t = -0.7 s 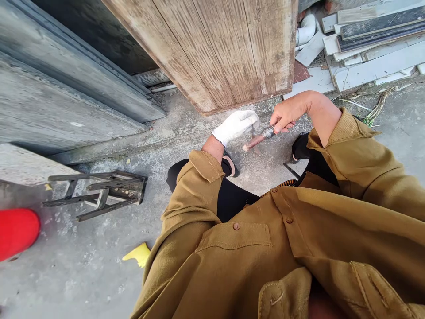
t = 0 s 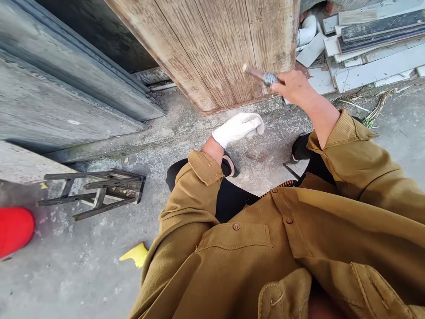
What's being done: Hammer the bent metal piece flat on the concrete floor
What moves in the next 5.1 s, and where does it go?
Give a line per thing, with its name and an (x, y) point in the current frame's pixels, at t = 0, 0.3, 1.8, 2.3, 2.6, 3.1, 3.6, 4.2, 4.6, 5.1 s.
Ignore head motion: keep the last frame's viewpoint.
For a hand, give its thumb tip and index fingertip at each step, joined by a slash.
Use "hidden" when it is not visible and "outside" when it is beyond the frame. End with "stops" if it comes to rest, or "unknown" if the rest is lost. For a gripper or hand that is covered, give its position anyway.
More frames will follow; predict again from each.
wooden stick wound with wire: (270, 80) (270, 130) (264, 81) (271, 118) (271, 86) (269, 86) (266, 119) (269, 110) (265, 130) (270, 79)
bent rusty metal piece: (255, 157) (256, 155) (249, 143) (255, 153) (261, 150) (251, 147) (253, 148) (251, 145) (249, 147) (255, 141)
left hand: (268, 120)/(261, 132) (254, 107)/(251, 121) (258, 112)/(253, 124) (263, 121)/(257, 131) (256, 109)/(255, 123) (256, 116)/(254, 127) (252, 107)/(247, 119) (261, 118)/(255, 129) (254, 108)/(247, 120) (263, 118)/(259, 129)
right hand: (271, 88)/(278, 92) (270, 127)/(269, 125) (262, 90)/(272, 98) (275, 122)/(283, 121) (269, 95)/(278, 102) (273, 97)/(282, 98) (268, 121)/(271, 122) (272, 115)/(280, 115) (269, 133)/(280, 130) (268, 86)/(278, 93)

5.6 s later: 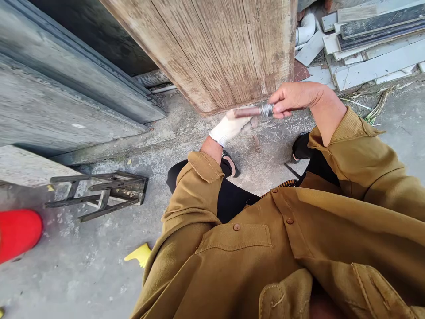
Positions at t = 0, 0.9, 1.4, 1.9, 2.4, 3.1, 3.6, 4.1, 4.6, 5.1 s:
wooden stick wound with wire: (266, 111) (267, 137) (263, 74) (265, 134) (253, 68) (261, 117) (260, 104) (267, 63) (269, 124) (261, 146)
bent rusty metal piece: (256, 143) (253, 141) (246, 142) (239, 144) (241, 151) (233, 147) (240, 149) (233, 146) (238, 149) (228, 159)
left hand: (258, 110)/(252, 122) (253, 115)/(248, 125) (259, 125)/(255, 136) (233, 107)/(234, 120) (251, 130)/(246, 139) (229, 110)/(229, 119) (256, 129)/(251, 137) (249, 121)/(248, 132) (248, 120)/(245, 130) (229, 105)/(229, 120)
right hand: (268, 119)/(280, 119) (267, 131)/(271, 125) (260, 75)/(270, 90) (270, 135)/(272, 129) (248, 69)/(259, 81) (264, 122)/(277, 120) (263, 111)/(273, 113) (264, 62)/(269, 78) (273, 127)/(283, 124) (268, 149)/(278, 142)

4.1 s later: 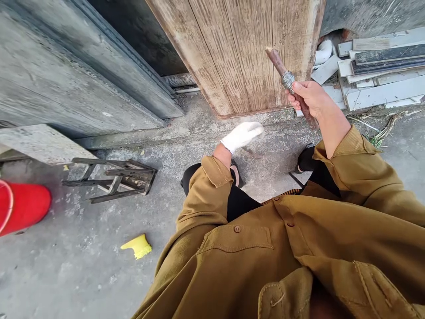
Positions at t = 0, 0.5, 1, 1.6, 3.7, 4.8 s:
wooden stick wound with wire: (289, 82) (282, 134) (273, 152) (276, 128) (279, 145) hidden
bent rusty metal piece: (247, 150) (252, 153) (243, 160) (251, 157) (263, 161) (255, 155)
left hand: (265, 129)/(262, 138) (266, 127)/(261, 137) (251, 113)/(248, 126) (267, 124)/(261, 133) (262, 121)/(257, 130) (267, 126)/(263, 134)
right hand: (286, 81)/(288, 94) (284, 137)/(294, 135) (279, 156)/(289, 151) (277, 130)/(284, 129) (277, 133)/(283, 133) unknown

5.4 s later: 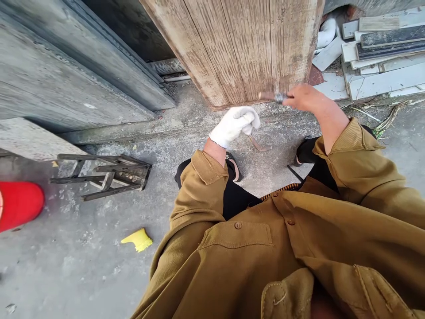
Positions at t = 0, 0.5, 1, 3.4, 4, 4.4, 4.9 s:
wooden stick wound with wire: (280, 97) (277, 101) (277, 115) (270, 95) (270, 100) (269, 103) (277, 107)
bent rusty metal piece: (256, 145) (256, 144) (259, 146) (253, 149) (263, 151) (261, 149) (261, 145)
left hand: (258, 114)/(257, 125) (254, 105)/(251, 116) (266, 125)/(263, 132) (265, 116)/(262, 125) (262, 124)/(261, 130) (258, 113)/(258, 121) (265, 128)/(263, 134)
right hand: (283, 106)/(292, 108) (277, 107)/(283, 111) (277, 122)/(287, 119) (269, 104)/(279, 109) unknown

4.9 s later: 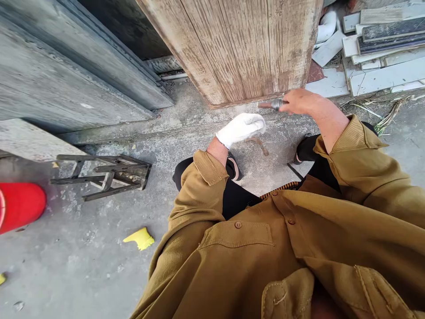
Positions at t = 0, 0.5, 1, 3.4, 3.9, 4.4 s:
wooden stick wound with wire: (276, 105) (268, 102) (280, 90) (271, 141) (283, 69) (272, 119)
bent rusty metal piece: (260, 144) (259, 144) (260, 147) (255, 135) (253, 148) (254, 143)
left hand: (264, 126)/(262, 132) (261, 116)/(260, 124) (259, 116)/(257, 125) (252, 107)/(249, 117) (271, 121)/(264, 129) (259, 116)/(256, 124)
right hand: (275, 111)/(281, 111) (269, 113)/(278, 114) (284, 99)/(292, 101) (277, 140)/(277, 134) (281, 81)/(286, 85) (275, 125)/(280, 122)

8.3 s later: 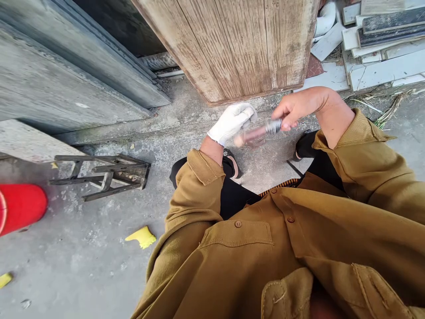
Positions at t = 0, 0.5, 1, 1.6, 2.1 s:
wooden stick wound with wire: hidden (273, 84) (273, 104) (274, 126) (277, 71)
left hand: (257, 107)/(253, 120) (266, 119)/(261, 130) (255, 113)/(254, 124) (255, 124)/(254, 129) (258, 124)/(256, 133)

